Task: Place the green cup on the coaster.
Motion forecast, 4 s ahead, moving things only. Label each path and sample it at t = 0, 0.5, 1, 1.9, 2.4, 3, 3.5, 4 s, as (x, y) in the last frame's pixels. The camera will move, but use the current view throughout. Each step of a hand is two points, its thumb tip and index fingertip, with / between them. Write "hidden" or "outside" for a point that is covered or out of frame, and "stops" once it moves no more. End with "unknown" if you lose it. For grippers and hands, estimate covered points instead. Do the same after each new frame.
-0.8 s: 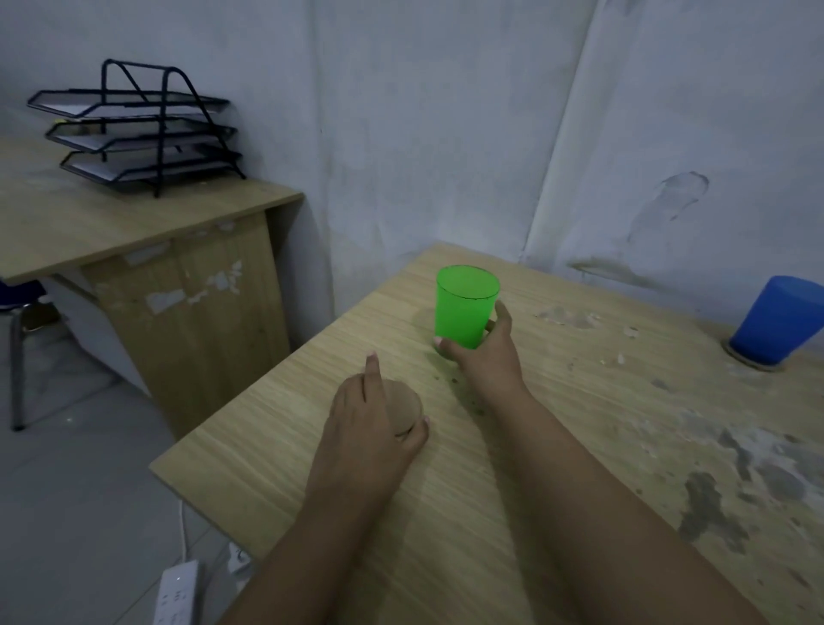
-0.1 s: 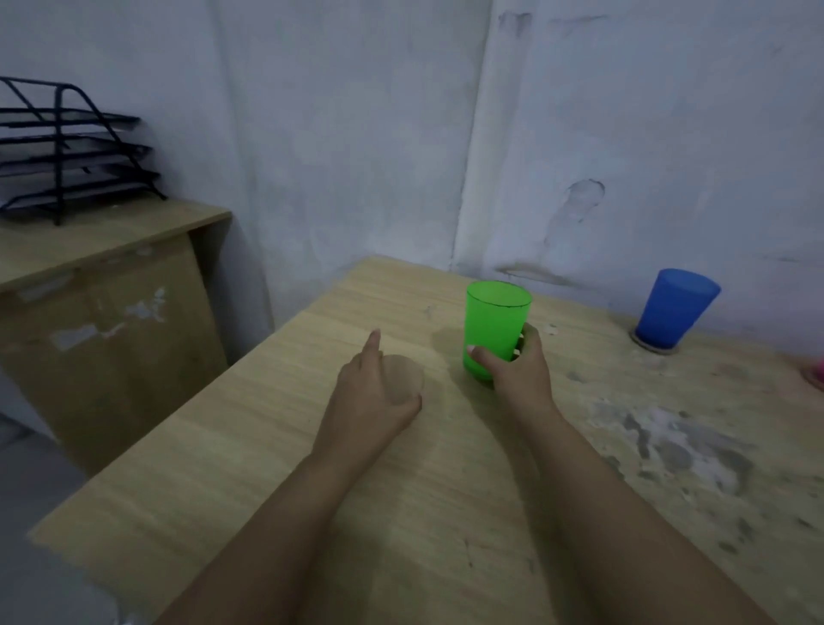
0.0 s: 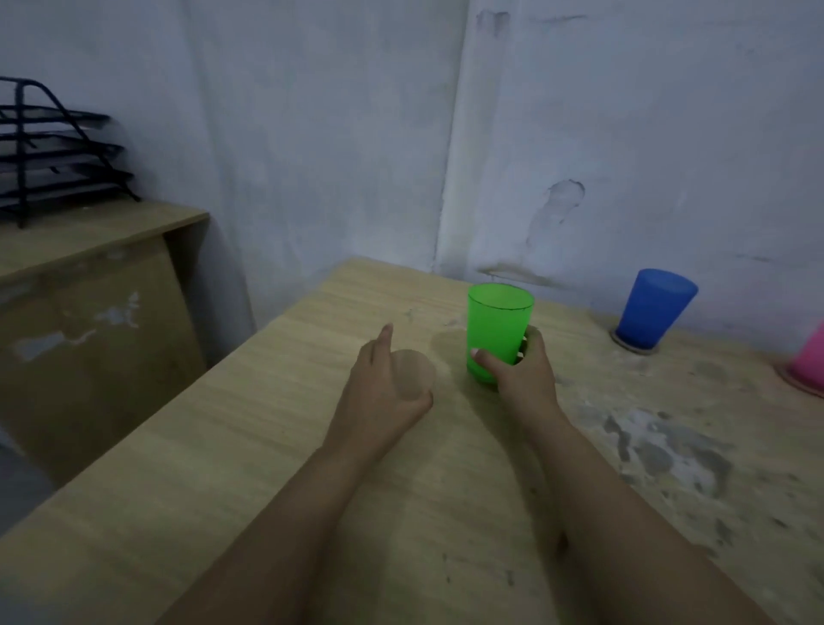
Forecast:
green plastic cup: (497, 332) (576, 322) (592, 318) (589, 316) (562, 278) (523, 285) stops
round brown coaster: (408, 374) (507, 334) (522, 322) (513, 315) stops
left hand: (432, 392)/(387, 317) (524, 349)/(490, 285) (536, 335)/(499, 267) (518, 324)/(482, 272) (516, 327)/(481, 299) (519, 323)/(487, 305) (516, 322)/(489, 307) (518, 323)/(484, 313)
right hand: (472, 350)/(509, 324) (552, 335)/(584, 316) (563, 329)/(594, 316) (561, 328)/(595, 316) (537, 292)/(565, 281) (505, 303)/(527, 285) (503, 304)/(528, 285) (502, 316)/(547, 280)

